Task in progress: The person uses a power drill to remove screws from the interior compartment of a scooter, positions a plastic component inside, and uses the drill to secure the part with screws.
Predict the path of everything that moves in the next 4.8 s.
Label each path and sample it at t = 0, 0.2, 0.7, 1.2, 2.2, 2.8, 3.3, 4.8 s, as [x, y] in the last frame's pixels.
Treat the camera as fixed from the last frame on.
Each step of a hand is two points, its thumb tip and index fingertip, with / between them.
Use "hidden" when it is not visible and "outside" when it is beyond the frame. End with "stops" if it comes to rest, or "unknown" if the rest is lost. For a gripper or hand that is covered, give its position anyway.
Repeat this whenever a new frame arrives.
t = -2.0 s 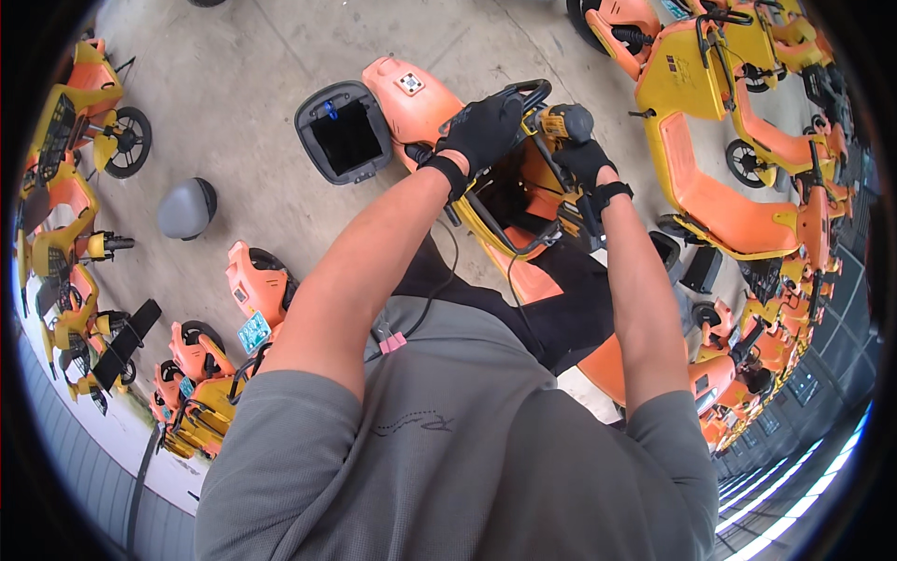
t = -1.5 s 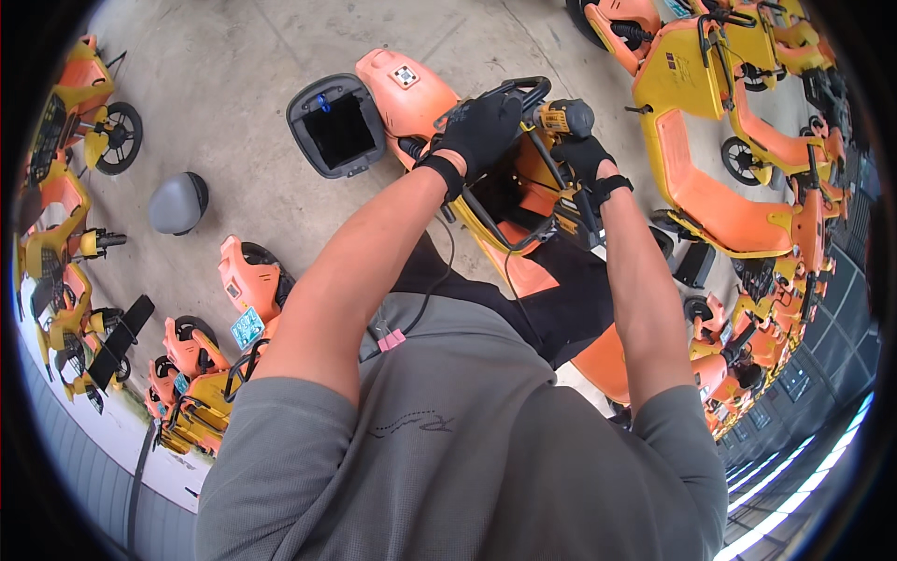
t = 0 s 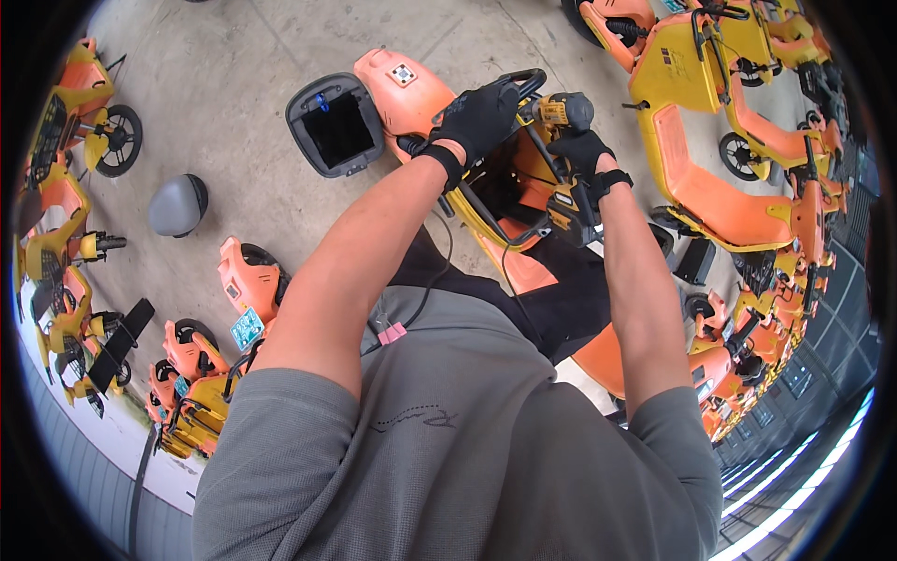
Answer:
yellow cordless power drill: [566, 129] [566, 127] [565, 129] [566, 132] [564, 121] [561, 127] [566, 123] [579, 162]
left hand: [515, 93]/[507, 104] [517, 94]/[513, 96] [513, 95]/[506, 101] [511, 94]/[504, 103] [517, 95]/[506, 99] [516, 87]/[507, 99] [508, 98]/[502, 97] [496, 115]/[504, 99]
right hand: [550, 146]/[553, 148] [553, 146]/[555, 144] [552, 147]/[552, 148] [552, 145]/[558, 142] [555, 143]/[557, 137] [549, 137]/[560, 132] [554, 141]/[553, 138] [561, 167]/[561, 162]

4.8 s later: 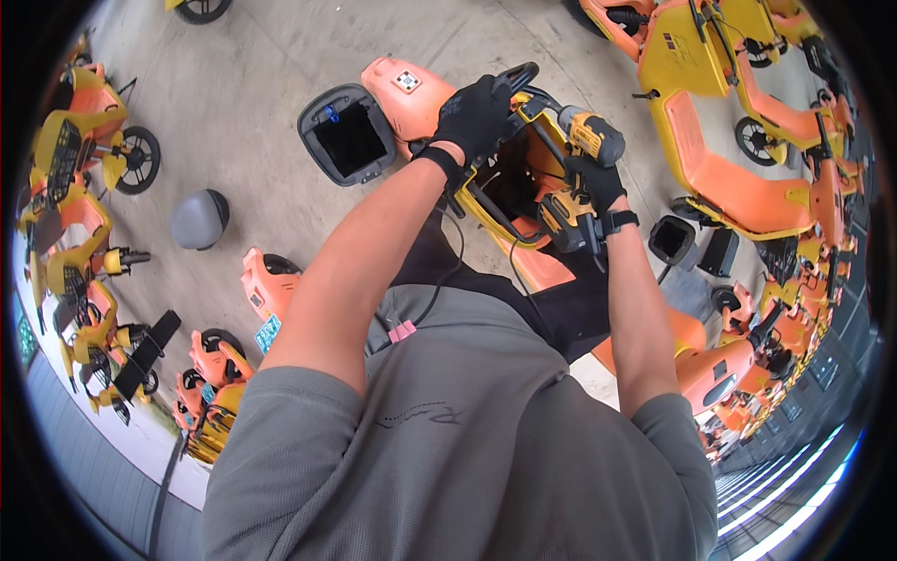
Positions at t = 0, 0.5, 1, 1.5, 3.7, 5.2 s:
yellow cordless power drill: [586, 154] [587, 217] [559, 247] [557, 255] [580, 235] [563, 291]
left hand: [496, 113]/[503, 97] [483, 109]/[476, 88] [508, 111]/[515, 90] [507, 109]/[509, 98] [374, 183]/[370, 189] [300, 281]/[301, 282]
right hand: [568, 161]/[568, 155] [567, 211]/[574, 202] [537, 241]/[552, 233] [534, 247]/[553, 233] [558, 229]/[567, 223] [547, 281]/[553, 271]

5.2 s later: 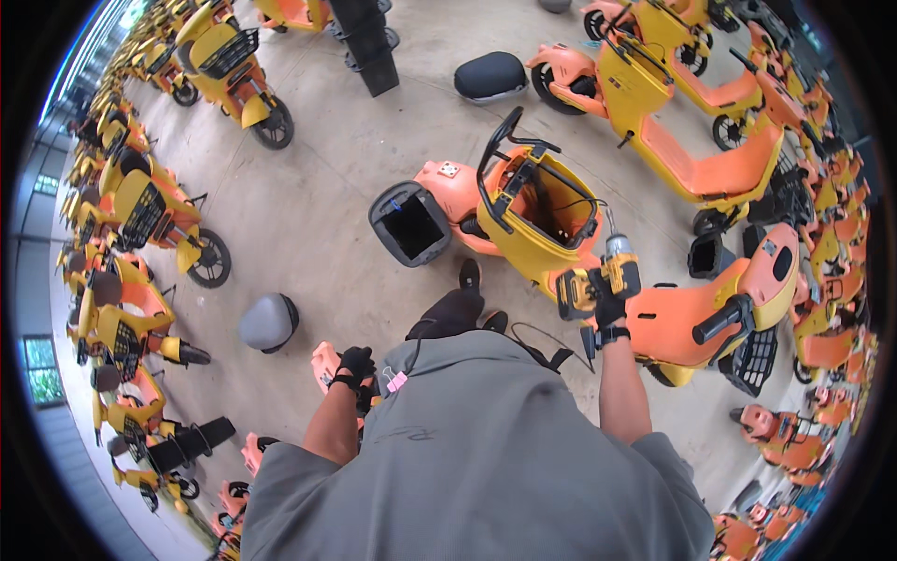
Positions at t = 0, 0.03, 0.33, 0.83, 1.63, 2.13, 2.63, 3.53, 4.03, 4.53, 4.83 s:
yellow cordless power drill: [611, 278] [613, 283] [594, 331] [556, 357] [509, 299] [485, 254] [482, 276] [424, 287] [394, 291] [386, 297] [384, 286]
left hand: [373, 346]/[374, 350] [370, 356]/[370, 359] [365, 354]/[366, 357] [322, 327]/[324, 332] [324, 336]/[323, 337] [306, 274]/[301, 266] [302, 231]/[301, 236] [282, 232]/[282, 224] [287, 203]/[285, 205] [279, 210]/[278, 213] [273, 215]/[271, 215]
right hand: [594, 272]/[596, 265] [594, 281]/[597, 274] [573, 336]/[578, 331] [529, 369]/[538, 364] [490, 309]/[502, 302] [465, 268]/[478, 262] [463, 278]/[476, 276] [400, 290]/[412, 291] [368, 292]/[388, 288] [365, 301]/[387, 287] [363, 289]/[385, 275]

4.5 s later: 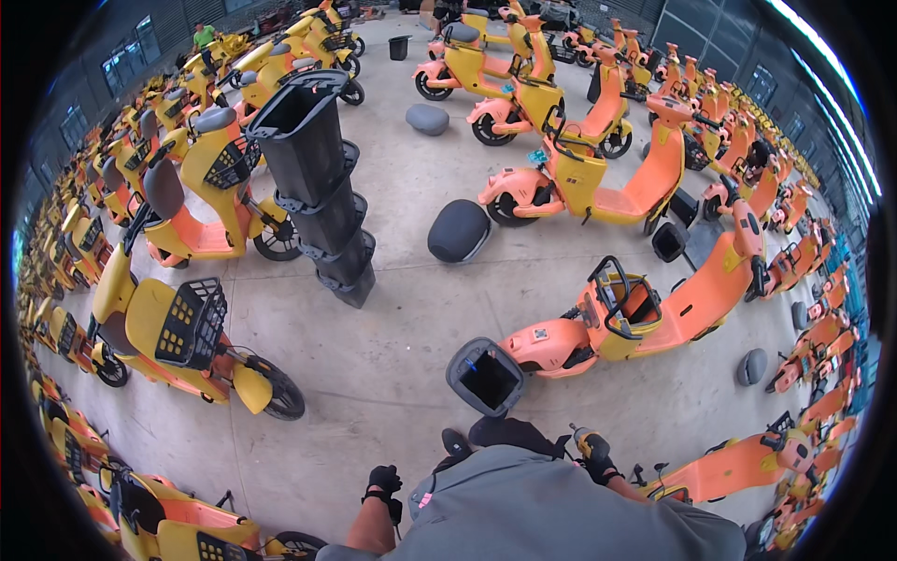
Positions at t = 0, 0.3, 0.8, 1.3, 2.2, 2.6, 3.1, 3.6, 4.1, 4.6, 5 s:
yellow cordless power drill: [589, 445] [581, 440] [572, 429] [563, 398] [557, 409] [554, 401] [555, 404] [558, 396] [554, 381] [525, 389] [535, 391]
left hand: [394, 470]/[395, 474] [391, 478]/[389, 480] [399, 487]/[390, 484] [387, 463]/[380, 457] [386, 395]/[381, 389] [384, 387]/[379, 382] [383, 380]/[377, 374] [380, 337]/[377, 338] [381, 283]/[379, 289] [374, 290]/[373, 295] [386, 274]/[387, 277]
right hand: [575, 462]/[582, 440] [567, 457]/[573, 435] [560, 448]/[567, 430] [552, 414]/[558, 395] [545, 423]/[553, 411] [538, 412]/[546, 395] [539, 415]/[548, 400] [541, 404]/[553, 399] [530, 389]/[545, 379] [511, 394]/[523, 381] [523, 388]/[529, 387]

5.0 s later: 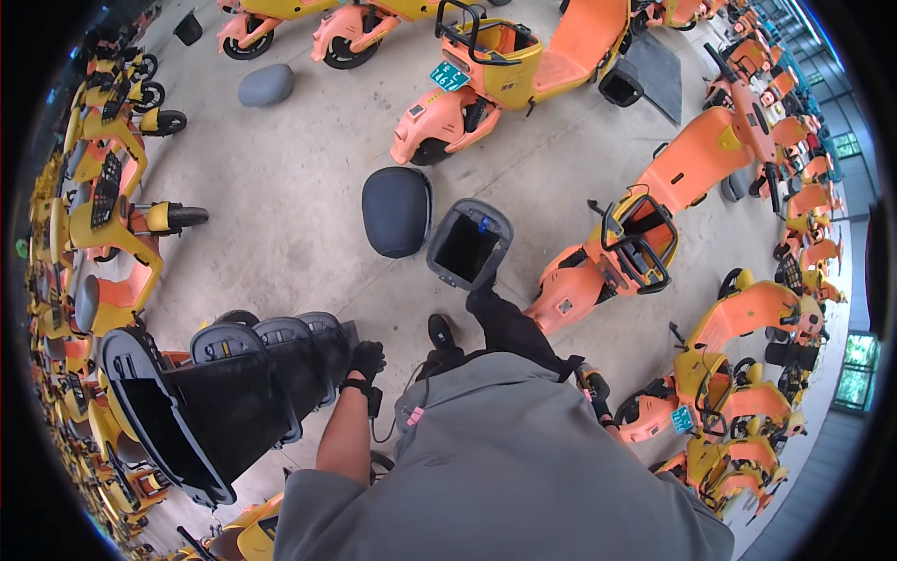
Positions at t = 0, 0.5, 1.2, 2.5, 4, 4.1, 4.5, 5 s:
yellow cordless power drill: [591, 381] [596, 313] [579, 342] [566, 325] [608, 123] [608, 119] [607, 82] [603, 70]
left hand: [381, 351]/[385, 355] [392, 326]/[392, 331] [391, 263]/[393, 270] [392, 247]/[390, 247] [427, 136]/[419, 135] [432, 126]/[423, 124] [453, 38]/[446, 53] [453, 42]/[449, 57]
right hand: [580, 386]/[584, 379] [586, 327]/[590, 307] [565, 352]/[572, 340] [554, 333]/[559, 324] [601, 130]/[602, 123] [602, 126]/[602, 118] [604, 88]/[602, 86] [601, 76]/[599, 75]

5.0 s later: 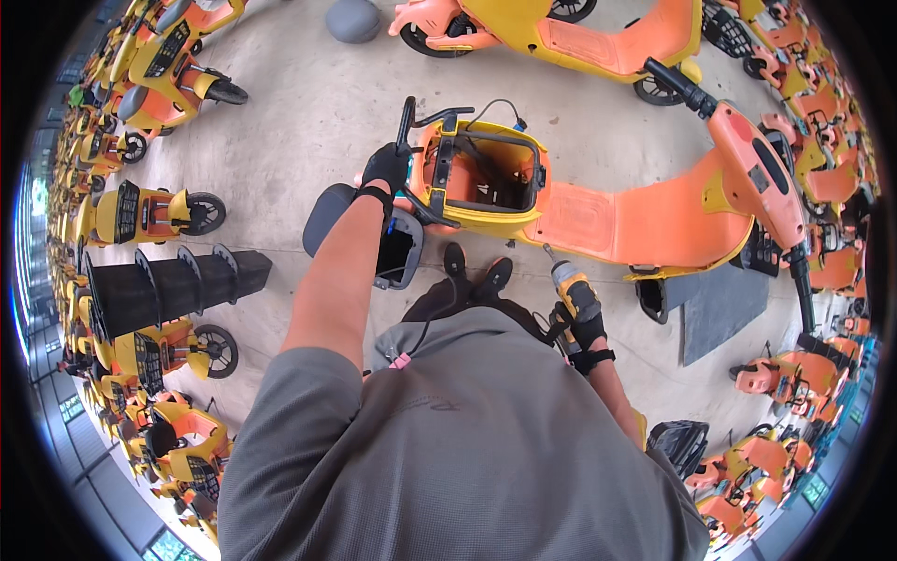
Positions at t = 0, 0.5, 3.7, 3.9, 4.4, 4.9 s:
yellow cordless power drill: [575, 296] [560, 264] [559, 192] [557, 193] [562, 199] [560, 205]
right hand: [562, 301]/[564, 297] [559, 272]/[557, 265] [509, 203]/[502, 186] [500, 203]/[493, 186] [503, 203]/[496, 186] [514, 202]/[509, 185]

